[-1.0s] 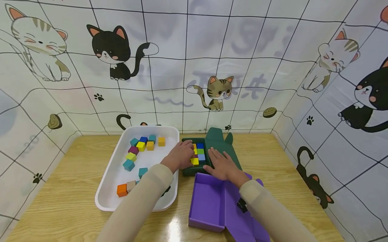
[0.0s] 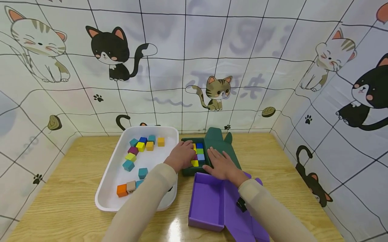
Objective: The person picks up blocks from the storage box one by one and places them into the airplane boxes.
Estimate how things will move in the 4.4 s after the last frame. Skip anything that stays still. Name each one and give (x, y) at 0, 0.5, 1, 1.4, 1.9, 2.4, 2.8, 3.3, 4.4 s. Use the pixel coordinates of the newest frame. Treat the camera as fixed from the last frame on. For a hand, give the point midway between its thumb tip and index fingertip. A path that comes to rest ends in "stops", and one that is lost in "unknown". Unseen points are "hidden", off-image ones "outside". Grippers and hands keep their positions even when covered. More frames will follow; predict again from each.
teal block: (143, 173) (143, 173) (143, 173) (143, 173) (144, 173) (143, 173) (147, 163) (162, 155) (200, 156)
left hand: (196, 161) (178, 152) (149, 157) (143, 169) (145, 173) (145, 174) (148, 165) (164, 156) (201, 157)

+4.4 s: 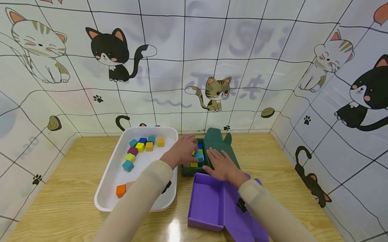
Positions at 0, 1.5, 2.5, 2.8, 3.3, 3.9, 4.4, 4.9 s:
teal block: (199, 157) (203, 161) stops
green cardboard box: (206, 153) (206, 153) (206, 153) (206, 153) (206, 153) (206, 153) (207, 153) (217, 150)
left hand: (200, 157) (202, 163) (195, 159) (178, 155) (143, 159) (121, 168) stops

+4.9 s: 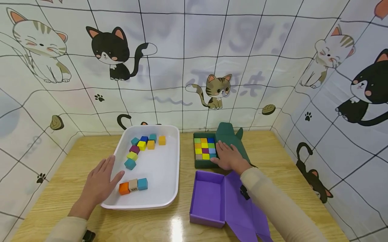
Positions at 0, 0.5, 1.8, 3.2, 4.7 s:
green cardboard box: (218, 147) (220, 146) (241, 143) (254, 140) (255, 140)
purple cardboard box: (225, 202) (225, 202) (225, 202) (225, 202) (218, 186)
right hand: (216, 151) (199, 151) (221, 150) (238, 149) (207, 162)

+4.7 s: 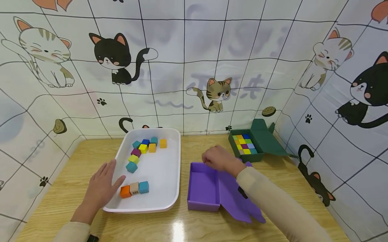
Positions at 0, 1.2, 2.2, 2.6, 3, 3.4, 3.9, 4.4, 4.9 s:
purple cardboard box: (219, 188) (218, 186) (214, 185) (204, 177) (203, 172) (203, 171) (203, 168) stops
white plastic tray: (144, 170) (144, 170) (140, 171) (132, 172) stops
left hand: (122, 170) (122, 170) (117, 171) (109, 173) (108, 172) (108, 172) (115, 157) (133, 168) (132, 186)
right hand: (208, 164) (212, 183) (209, 184) (201, 177) (199, 172) unknown

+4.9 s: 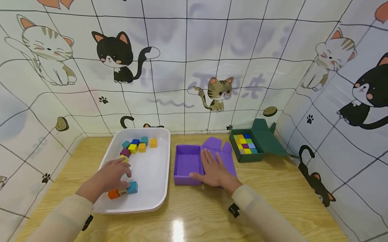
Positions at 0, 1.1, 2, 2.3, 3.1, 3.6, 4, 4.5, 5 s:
blue-teal block: (132, 188) (134, 187) (135, 185) (136, 180) (143, 164) (150, 156) (169, 147) (184, 152) (187, 158)
left hand: (133, 184) (135, 189) (135, 187) (136, 182) (144, 165) (151, 156) (170, 148) (187, 153) (188, 156)

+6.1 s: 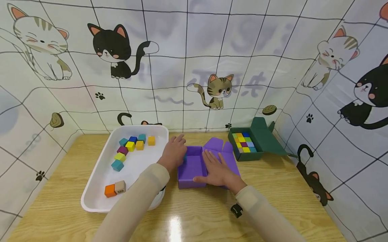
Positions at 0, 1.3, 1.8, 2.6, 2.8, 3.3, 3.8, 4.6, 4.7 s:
light orange block: (151, 141) (151, 141) (153, 141) (153, 146) (153, 147) (157, 141) (180, 144) (191, 157) (191, 157)
left hand: (184, 154) (151, 143) (153, 141) (152, 144) (153, 144) (158, 141) (181, 146) (193, 158) (193, 158)

